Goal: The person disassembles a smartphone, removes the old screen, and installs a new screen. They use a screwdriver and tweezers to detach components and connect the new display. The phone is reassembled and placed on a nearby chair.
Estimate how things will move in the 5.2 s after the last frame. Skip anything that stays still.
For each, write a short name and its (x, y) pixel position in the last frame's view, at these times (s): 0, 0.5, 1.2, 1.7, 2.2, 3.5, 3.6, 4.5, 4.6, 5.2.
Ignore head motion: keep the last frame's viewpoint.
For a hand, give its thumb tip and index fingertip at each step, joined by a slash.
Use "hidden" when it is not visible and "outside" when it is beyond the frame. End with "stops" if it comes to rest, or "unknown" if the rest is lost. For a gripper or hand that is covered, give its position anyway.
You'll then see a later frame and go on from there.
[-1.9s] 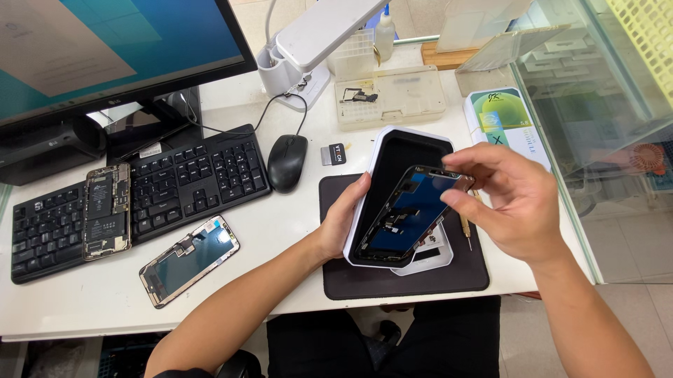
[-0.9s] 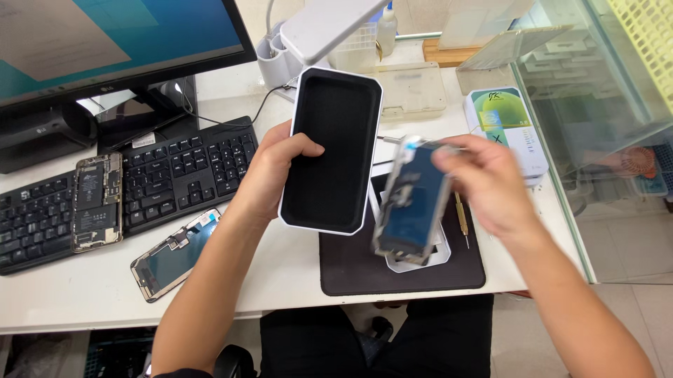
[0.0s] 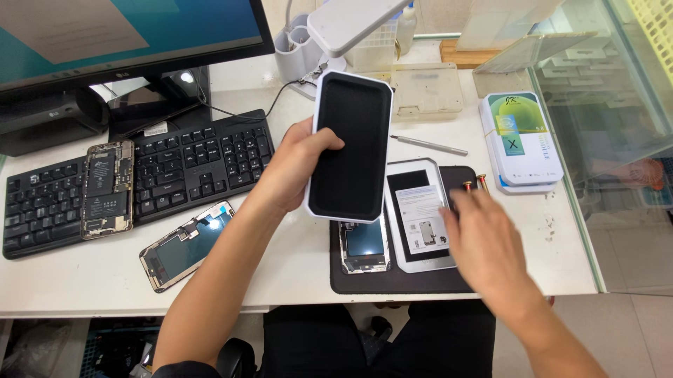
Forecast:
new replacement phone screen: (364, 237) (364, 237) (364, 237) (364, 237) (364, 237) (505, 260) (524, 271) (516, 259) (482, 241) (424, 139)
white box tray with black foam lining: (350, 146) (359, 153) (411, 201) (537, 142) stops
box lid with instruction leaflet: (420, 215) (466, 197) (412, 190) (541, 130) stops
opened phone body with exposed battery: (108, 188) (108, 188) (108, 188) (108, 188) (108, 188) (358, 238) (367, 239) (409, 251) (412, 244) (412, 244)
left hand: (337, 141)/(352, 132) (346, 137)/(358, 140) (394, 181)/(401, 167) (398, 177)/(407, 168) (283, 164)/(268, 144) (368, 272)/(324, 210) (388, 267)/(343, 208) (419, 301)/(404, 197) (417, 273)/(406, 178) (393, 180)/(394, 175)
right hand: (441, 208)/(452, 194) (500, 199)/(505, 193) (450, 196)/(443, 180) (580, 146)/(578, 146) (487, 238)/(508, 210) (454, 278)/(507, 205) (466, 282)/(522, 209) (491, 272)/(513, 193) (476, 261)/(481, 189) (429, 221)/(417, 188)

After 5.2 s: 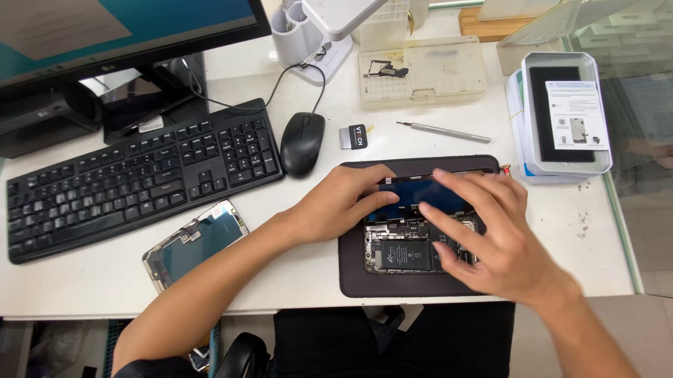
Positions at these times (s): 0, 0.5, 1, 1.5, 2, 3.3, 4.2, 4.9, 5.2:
new replacement phone screen: (429, 195) (398, 188) (389, 190) (382, 191) (383, 193) (358, 183) (373, 186) stops
left hand: (394, 199)/(395, 190) (392, 212)/(391, 197) (391, 212)/(390, 198) (392, 212)/(390, 199) (393, 213)/(391, 201) (393, 215)/(392, 202) stops
right hand: (438, 243)/(423, 210) (406, 240)/(399, 223) (406, 256)/(398, 239) (404, 254)/(396, 238) (404, 255)/(398, 239) (402, 251)/(395, 240) (399, 247)/(397, 239) (401, 239)/(396, 226) (402, 239)/(397, 225)

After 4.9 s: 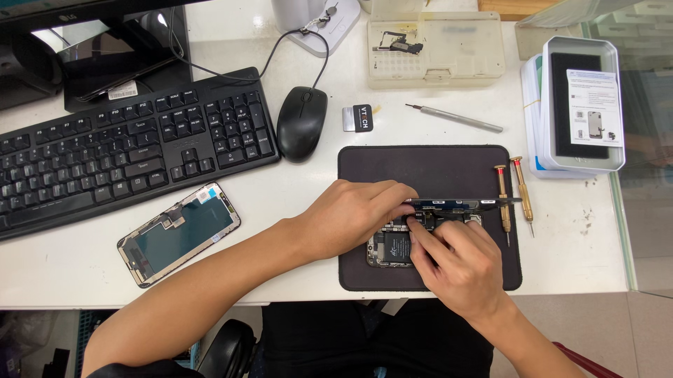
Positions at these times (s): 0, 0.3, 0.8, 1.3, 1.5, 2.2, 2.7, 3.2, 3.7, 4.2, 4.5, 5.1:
left hand: (409, 215)/(408, 199) (409, 216)/(408, 199) (409, 219)/(408, 202) (407, 218)/(410, 201) (408, 217)/(409, 201) (409, 215)/(408, 200) (409, 214)/(407, 200) (407, 218)/(406, 201) (406, 218)/(408, 202) (391, 220)/(406, 206) (391, 220)/(410, 205) (396, 218)/(413, 204)
right hand: (413, 234)/(410, 221) (414, 234)/(410, 220) (416, 232)/(414, 218) (443, 234)/(444, 217) (443, 239)/(439, 224) (440, 247)/(434, 229) (437, 252)/(435, 229) (443, 251)/(435, 229) (437, 238)/(428, 220) (436, 237)/(432, 221) (427, 245)/(420, 229) (417, 247)/(416, 231)

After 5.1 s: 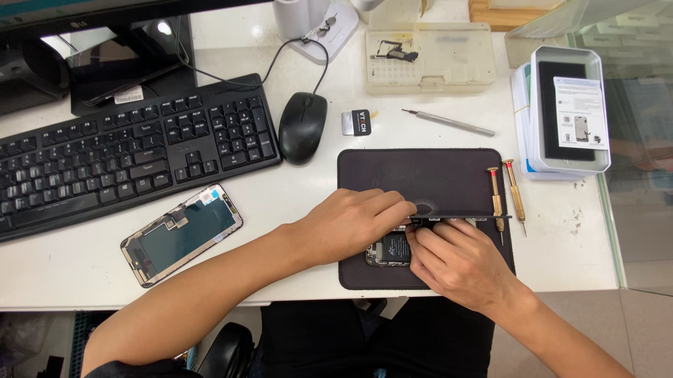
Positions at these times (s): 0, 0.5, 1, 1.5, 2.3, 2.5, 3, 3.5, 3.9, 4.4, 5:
new replacement phone screen: (444, 217) (441, 217) (442, 224) (447, 233) (456, 243) (452, 242) (449, 241) (449, 236) (450, 233) (451, 230) (446, 227)
opened phone body with exposed battery: (419, 243) (419, 243) (438, 246) (440, 238) (450, 243) (447, 242) (444, 242) (446, 237) (447, 234) (447, 231) (443, 229)
left hand: (393, 221)/(408, 208) (399, 229)/(415, 213) (410, 254)/(416, 210) (412, 267)/(426, 203) (415, 284)/(421, 216) (412, 281)/(416, 218) (404, 275)/(413, 241) (400, 272)/(407, 250) (395, 276)/(403, 266) (394, 276)/(401, 265) (400, 282)/(401, 270)
right hand: (414, 251)/(412, 235) (514, 233)/(517, 209) (469, 256)/(464, 205) (463, 271)/(451, 208) (452, 275)/(413, 196) (449, 274)/(411, 196) (444, 270)/(411, 199) (442, 270)/(408, 193) (441, 266)/(427, 207) (443, 264)/(430, 206) (439, 261)/(428, 206)

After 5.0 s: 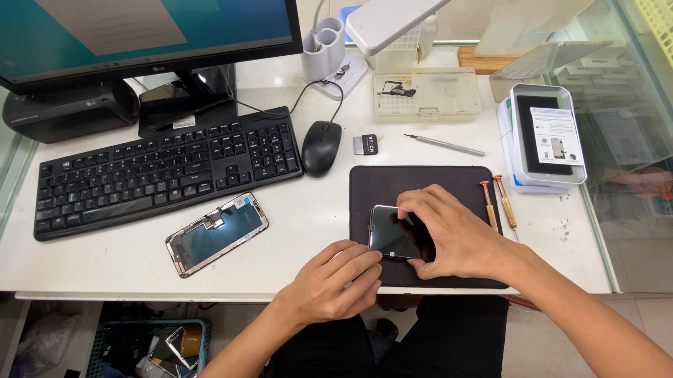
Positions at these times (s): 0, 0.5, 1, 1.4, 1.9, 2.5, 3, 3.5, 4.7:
new replacement phone screen: (416, 234) (412, 234) (413, 234) (404, 231) (288, 156) (278, 151) (275, 154) (275, 154) hidden
opened phone body with exposed battery: (416, 238) (413, 238) (413, 238) (404, 235) (290, 159) (279, 154) (275, 156) (275, 156) hidden
left hand: (374, 280)/(374, 267) (379, 283)/(373, 275) (379, 284)/(372, 275) (378, 283)/(370, 274) (379, 288)/(370, 283) (384, 296)/(372, 290) (381, 292)/(372, 284) (443, 301)/(445, 291) outside
right hand: (415, 269)/(402, 218) (412, 269)/(399, 220) (412, 268)/(401, 220) (401, 263)/(393, 212) (278, 176)/(297, 131) (260, 163)/(282, 124) (300, 188)/(320, 128) (641, 327)/(660, 311) outside

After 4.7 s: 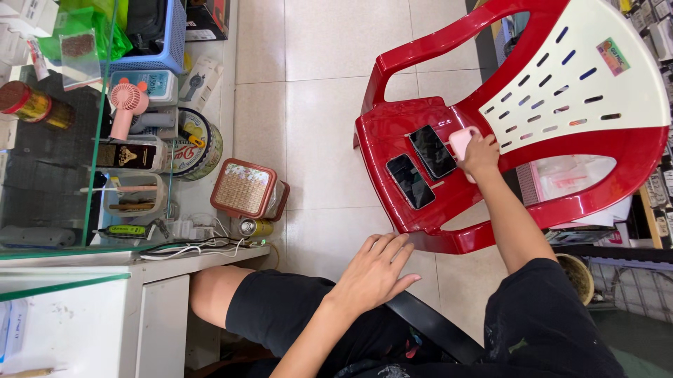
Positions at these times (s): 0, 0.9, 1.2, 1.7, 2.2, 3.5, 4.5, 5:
dark green phone in clear ring case: (432, 151) (437, 154) (434, 150) (376, 201) (470, 152) (448, 176) hidden hidden
black iPhone with white sticker: hidden hidden hidden (429, 164) (429, 164) (376, 201) outside outside
left hand: (418, 277)/(409, 244) (376, 292)/(364, 260) (349, 309)/(336, 276) (311, 342)/(293, 305) (306, 336)/(296, 308) outside/(281, 345) outside outside
right hand: (454, 164)/(479, 133) (425, 166)/(455, 142) (440, 147)/(420, 152) (405, 208)/(354, 194) (457, 168)/(485, 144) (388, 192)/(380, 189) outside outside

